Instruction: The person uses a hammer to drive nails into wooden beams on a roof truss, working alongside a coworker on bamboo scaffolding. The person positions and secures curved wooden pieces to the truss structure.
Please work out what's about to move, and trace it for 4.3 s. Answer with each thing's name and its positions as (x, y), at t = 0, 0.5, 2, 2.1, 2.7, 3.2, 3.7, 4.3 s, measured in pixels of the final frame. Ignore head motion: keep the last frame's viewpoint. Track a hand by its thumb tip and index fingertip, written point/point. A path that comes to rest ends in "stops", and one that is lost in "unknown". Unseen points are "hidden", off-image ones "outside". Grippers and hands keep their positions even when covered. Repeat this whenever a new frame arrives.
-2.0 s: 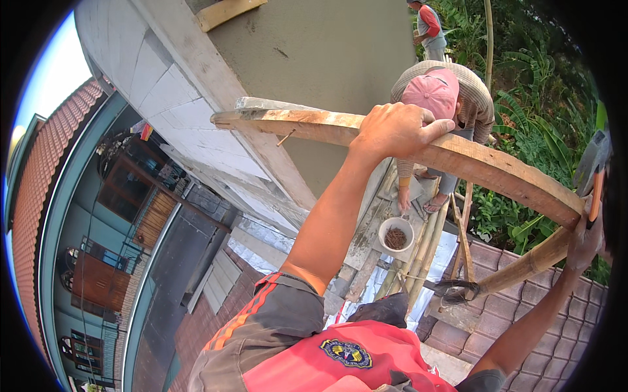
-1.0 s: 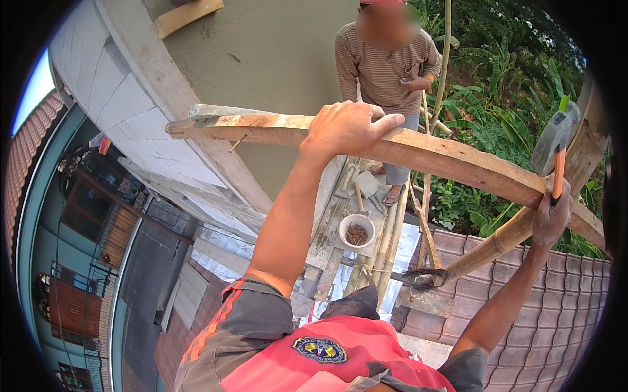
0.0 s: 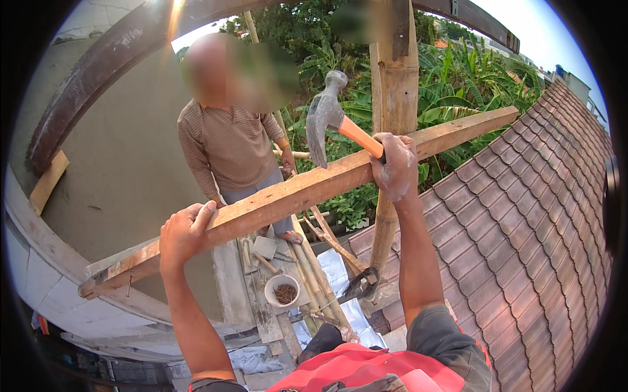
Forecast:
claw hammer with orange and black handle: (349, 128) (359, 124) (382, 115) (378, 114) (381, 115) (381, 103) (394, 114) (389, 126)
left hand: (212, 202)/(208, 217) (213, 200)/(210, 217) (218, 202)/(213, 212) (216, 201)/(213, 212) (212, 199)/(210, 203) (213, 197)/(209, 213) (213, 197)/(210, 210) (208, 199)/(205, 206)
right hand: (370, 152)/(375, 141) (374, 151)/(376, 139) (385, 148)/(380, 135) (382, 148)/(380, 136) (378, 141)/(379, 133) (383, 140)/(381, 129) stops

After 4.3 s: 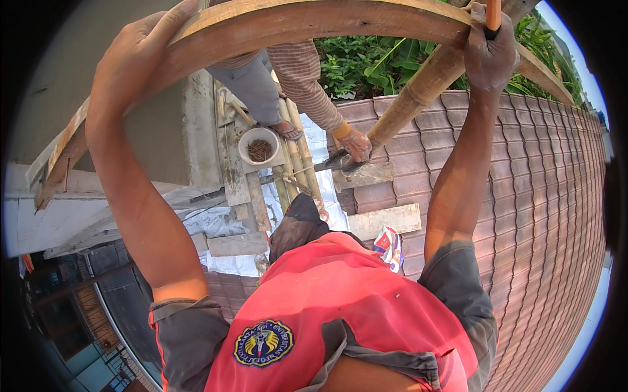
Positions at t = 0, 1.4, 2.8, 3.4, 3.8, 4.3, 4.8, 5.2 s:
claw hammer with orange and black handle: (494, 12) hidden outside outside (480, 8) (498, 1) (492, 7) (475, 12)
left hand: (187, 5)/(180, 25) (185, 7)/(179, 21) (190, 9)/(177, 39) (191, 6)/(175, 42) (190, 3)/(182, 31) outside/(188, 20) (203, 9)/(190, 25) (206, 8)/(192, 34)
right hand: (480, 17)/(480, 10) (479, 21)/(481, 10) (456, 17)/(472, 11) (456, 19)/(473, 11) (470, 18)/(474, 8) (479, 18)/(481, 8) (478, 27)/(481, 11) (472, 33)/(474, 17)

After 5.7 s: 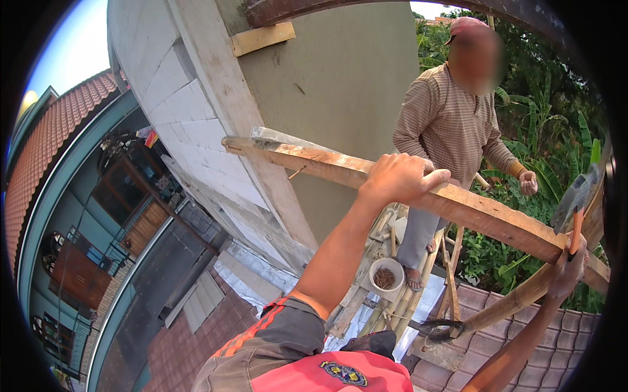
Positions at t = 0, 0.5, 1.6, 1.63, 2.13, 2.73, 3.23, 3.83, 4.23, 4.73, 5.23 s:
claw hammer with orange and black handle: (577, 221) (575, 220) (573, 216) (573, 217) (573, 209) (568, 208) (571, 209) (576, 214) (574, 211) stops

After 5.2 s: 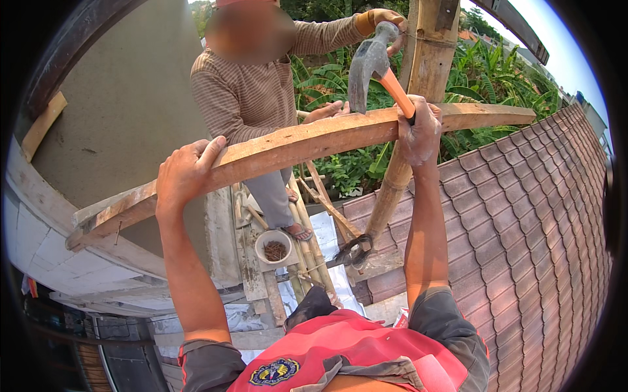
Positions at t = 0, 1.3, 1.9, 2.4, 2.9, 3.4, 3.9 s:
claw hammer with orange and black handle: (390, 82) (392, 82) (392, 82) (393, 81) (414, 71) (422, 84) (418, 74)
left hand: (221, 138)/(212, 156) (222, 137)/(213, 158) (222, 137)/(213, 157) (222, 139)/(212, 155) (227, 141)/(215, 146) (220, 135)/(214, 144) (223, 137)/(211, 142)
right hand: (399, 111)/(405, 99) (400, 111)/(406, 100) (400, 112)/(405, 100) (400, 111)/(406, 99) (409, 107)/(409, 94) stops

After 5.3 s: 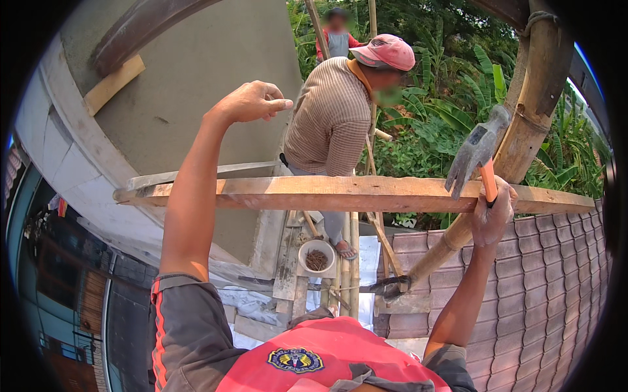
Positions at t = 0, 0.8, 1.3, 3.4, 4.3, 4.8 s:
claw hammer with orange and black handle: (487, 169) (506, 185) (510, 171) (507, 172) (500, 180) (504, 173)
wooden beam with a tapered end: hidden hidden hidden (373, 165) (335, 102) (337, 132)
left hand: (294, 105)/(279, 106) (286, 100)/(280, 102) (277, 96)/(272, 96) unknown

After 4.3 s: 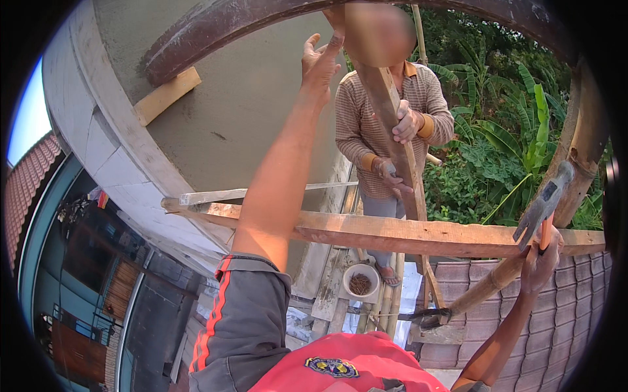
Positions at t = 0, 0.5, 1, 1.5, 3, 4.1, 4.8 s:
claw hammer with orange and black handle: (547, 220) (551, 216) (555, 217) (550, 213) (540, 219) (550, 223) (473, 327)
wooden beam with a tapered end: (397, 137) (398, 168) (405, 165) (414, 161) (369, 168) (385, 190) (372, 193)
left hand: (342, 34)/(316, 38) (329, 38)/(310, 37) unknown
right hand: (537, 240)/(543, 220) (535, 234)/(543, 216) (538, 232)/(547, 217) (534, 232)/(540, 215) (533, 238)/(540, 218) (537, 227)/(545, 220) (467, 317)/(462, 320)

